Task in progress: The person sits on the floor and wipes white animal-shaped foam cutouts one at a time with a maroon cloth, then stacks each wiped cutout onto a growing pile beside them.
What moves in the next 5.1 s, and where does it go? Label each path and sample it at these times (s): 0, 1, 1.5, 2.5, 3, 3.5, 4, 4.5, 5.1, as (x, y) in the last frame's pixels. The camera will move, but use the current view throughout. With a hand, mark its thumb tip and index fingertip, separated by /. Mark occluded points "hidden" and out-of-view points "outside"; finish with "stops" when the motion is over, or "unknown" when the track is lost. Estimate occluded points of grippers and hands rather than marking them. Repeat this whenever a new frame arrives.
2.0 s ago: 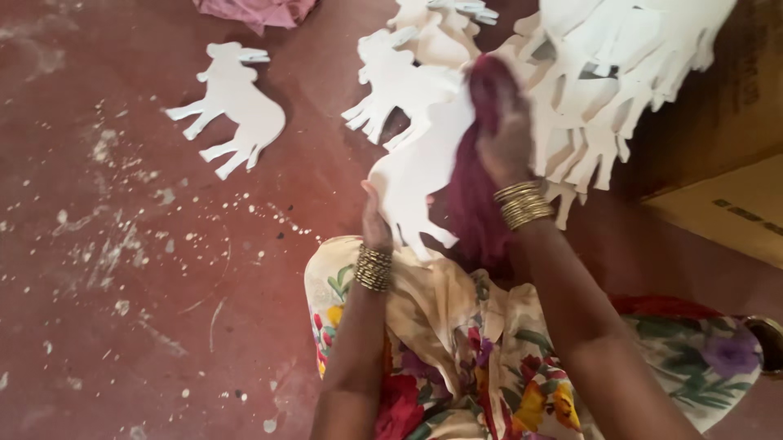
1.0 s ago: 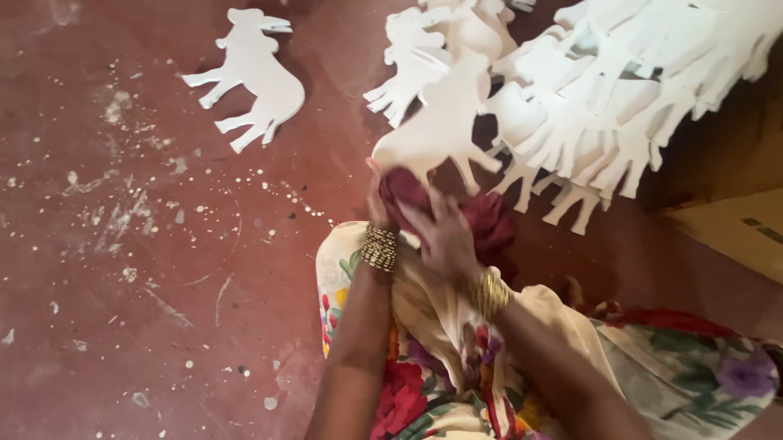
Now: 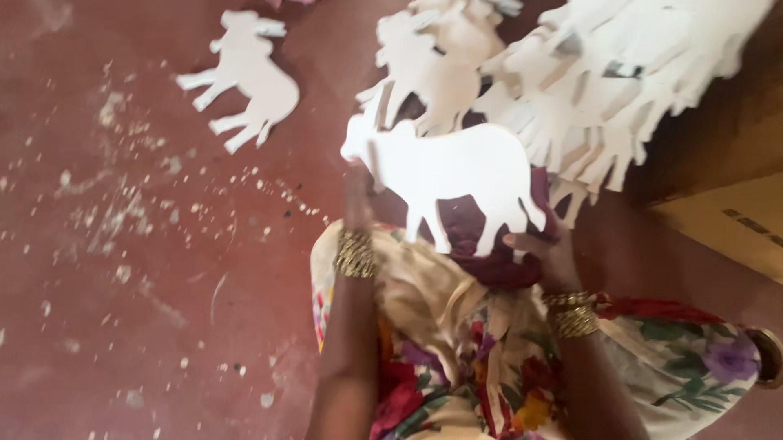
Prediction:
maroon cloth: (489, 238) (502, 237) (440, 193) (495, 221) (484, 193) (493, 228) (533, 217) (476, 226) (405, 176)
white cow-shaped foam cutout: (450, 169) (380, 141) (430, 159) (448, 176) (435, 184) (445, 186) (454, 193) (430, 202) (494, 201)
left hand: (356, 155)/(376, 153) (321, 148)/(333, 133) (376, 157)/(391, 151) (388, 157)/(403, 140) (374, 169)/(390, 152) (376, 165)/(392, 150) (391, 173)/(409, 158) (412, 187)/(422, 170) (423, 191)/(435, 171)
right hand: (507, 238)/(517, 196) (531, 213)/(528, 204) (411, 202)/(403, 169) (513, 201)/(539, 165) (505, 189)/(508, 153) (507, 215)/(531, 169) (558, 224)/(586, 189) (496, 227)/(478, 205) (413, 204)/(399, 175)

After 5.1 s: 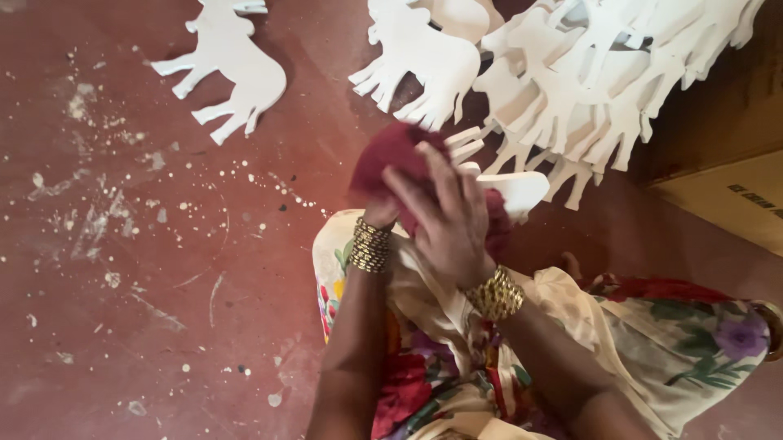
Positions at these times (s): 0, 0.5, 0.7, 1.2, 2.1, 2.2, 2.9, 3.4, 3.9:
maroon cloth: (410, 171) (508, 181) (523, 187) (468, 193) (514, 238) (497, 221) stops
white cow-shaped foam cutout: (495, 189) (440, 192) (453, 193) (439, 167) (388, 117) (403, 124) (458, 84) (429, 63) (422, 58)
left hand: (421, 181)/(431, 158) (435, 186)/(436, 160) (436, 194)/(438, 162) (393, 146)/(409, 134) (287, 156)/(307, 130) (294, 151)/(317, 125) (350, 138)/(359, 132) (374, 140)/(385, 129) (340, 158)/(353, 146)
right hand: (412, 196)/(397, 167) (526, 199)/(503, 169) (526, 146)/(520, 137) (445, 216)/(442, 187) (498, 265)/(485, 239) (522, 214)/(520, 194) (511, 149)/(504, 146) (452, 127)/(457, 120) (360, 134)/(362, 117)

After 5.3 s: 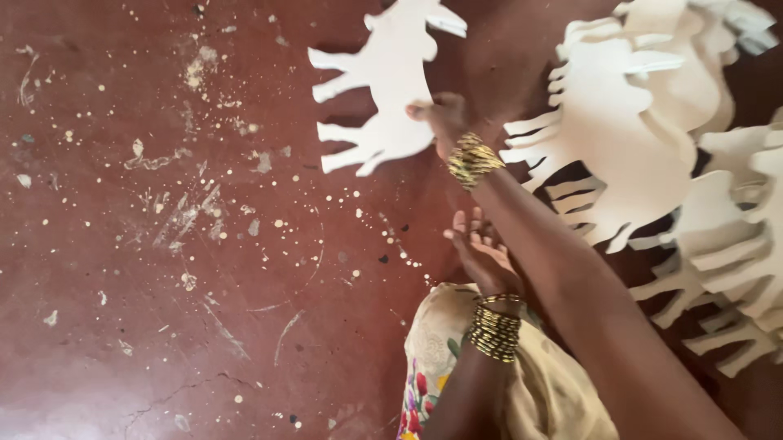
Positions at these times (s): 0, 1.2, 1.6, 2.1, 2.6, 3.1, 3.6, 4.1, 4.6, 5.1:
maroon cloth: (658, 389) (658, 389) (674, 390) (713, 420) (713, 395) (573, 334) (727, 414) outside (639, 416) (635, 406)
white cow-shaped foam cutout: (391, 83) (679, 324) (645, 316) (610, 301) (654, 360) (668, 353) outside (680, 386) (663, 350) (630, 341)
left hand: (448, 232)/(465, 212) (576, 266)/(555, 246) (555, 263)/(540, 250) (557, 259)/(526, 241) (590, 310)/(571, 262) (574, 313)/(557, 263) (641, 375)/(651, 326) (607, 331)/(602, 283) (594, 295)/(575, 254) (563, 290)/(550, 268)
right hand: (398, 106)/(415, 94) (631, 282)/(664, 249) (661, 336)/(679, 308) (637, 336)/(639, 308) (640, 279)/(683, 243) (559, 273)/(608, 238) (653, 288)/(681, 255) (648, 369)/(692, 354) (520, 353)/(544, 341) (587, 335)/(621, 305)

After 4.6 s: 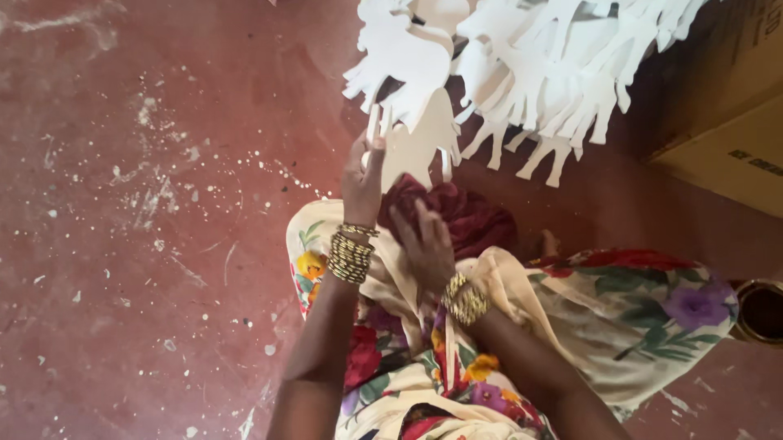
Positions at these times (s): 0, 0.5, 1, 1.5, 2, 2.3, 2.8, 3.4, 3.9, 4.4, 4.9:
maroon cloth: (450, 216) (458, 217) (513, 229) (495, 218) (524, 197) (539, 203) (516, 208) (438, 193) (453, 174) (455, 160) (465, 196)
white cow-shaped foam cutout: (416, 149) (402, 154) (449, 144) (486, 155) (443, 130) (401, 114) (432, 137) (437, 141) (466, 130) (425, 147) (444, 145)
left hand: (380, 140)/(378, 128) (367, 148)/(372, 145) (500, 189)/(466, 140) (473, 173)/(430, 126) (380, 116)/(381, 114) (359, 113)/(352, 115) (392, 152)/(391, 148) (357, 166)/(397, 160) (386, 170)/(400, 169) (409, 161)/(402, 156) (417, 166)/(405, 162)
right hand: (404, 232)/(395, 203) (452, 204)/(459, 168) (534, 196)/(493, 152) (513, 182)/(510, 172) (557, 173)/(563, 160) (592, 175)/(608, 167) (544, 179)/(560, 162) (397, 202)/(386, 168) (417, 174)/(404, 151) (457, 153)/(459, 120) (484, 174)/(485, 142)

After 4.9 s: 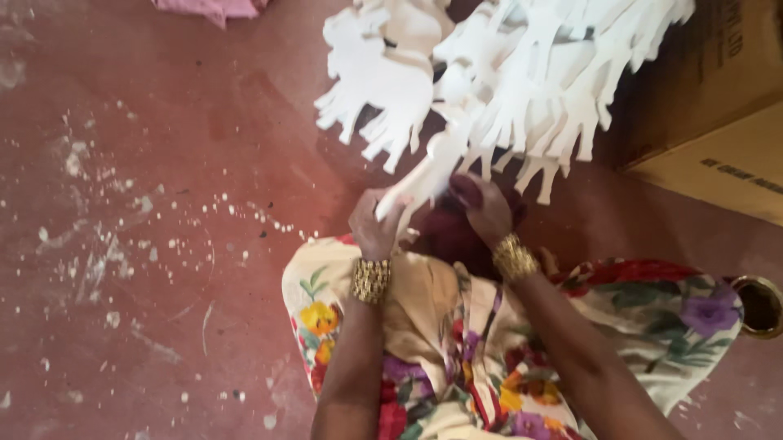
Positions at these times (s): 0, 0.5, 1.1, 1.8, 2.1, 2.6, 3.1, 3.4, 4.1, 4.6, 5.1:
maroon cloth: (455, 220) (495, 192) (492, 181) (464, 212) (448, 210) (490, 229) (478, 228) stops
white cow-shaped foam cutout: (431, 171) (452, 182) (442, 173) (392, 146) (404, 141) (350, 136) (359, 147) (369, 131) (380, 80) (377, 95) (345, 88)
left hand: (406, 196)/(392, 192) (418, 199)/(408, 197) (408, 196)/(401, 190) (341, 185)/(348, 187) (353, 186)/(359, 183) (304, 190)/(307, 176) (333, 186)/(342, 185) (338, 185)/(351, 169) (366, 172)/(376, 162) (368, 180)/(378, 172) (353, 180)/(350, 174)
right hand: (469, 194)/(468, 163) (509, 138)/(499, 111) (514, 152)/(546, 126) (424, 257)/(422, 226) (423, 229)/(421, 199) (457, 268)/(438, 253) (422, 206)/(406, 185) (433, 184)/(420, 167) (415, 133)/(407, 126) (409, 162)/(440, 136) (376, 150)/(399, 130)

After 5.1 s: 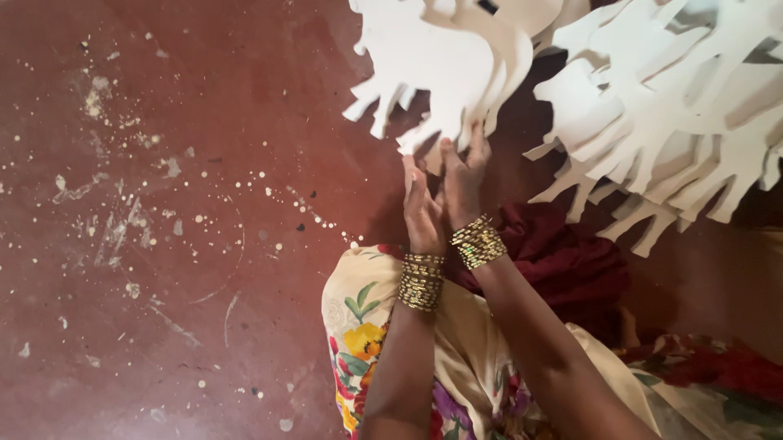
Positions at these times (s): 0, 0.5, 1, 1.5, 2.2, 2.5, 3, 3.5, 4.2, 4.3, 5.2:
maroon cloth: (551, 263) (551, 263) (551, 263) (551, 263) (551, 263) (551, 263) (551, 263) (626, 247) (515, 216) (510, 239) (529, 241)
white cow-shaped foam cutout: hidden hidden outside outside outside (549, 185) (420, 158) (480, 179) (451, 209) (447, 203) (461, 206)
left hand: (415, 176)/(408, 159) (454, 177)/(450, 151) (488, 189)/(501, 167) (514, 200)/(531, 182) (448, 169)/(477, 142) (438, 181)/(454, 160) (359, 179)/(352, 161) (442, 193)/(446, 177) (400, 197)/(414, 167) (393, 195)/(408, 160) (428, 188)/(418, 157)
right hand: (444, 136)/(476, 114) (454, 147)/(478, 124) (729, 131)/(725, 120) outside outside (664, 228)/(650, 207) (482, 282)/(488, 232) (636, 202)/(682, 154) (497, 176)/(503, 152) (462, 226)/(459, 210) (469, 223)/(459, 189)

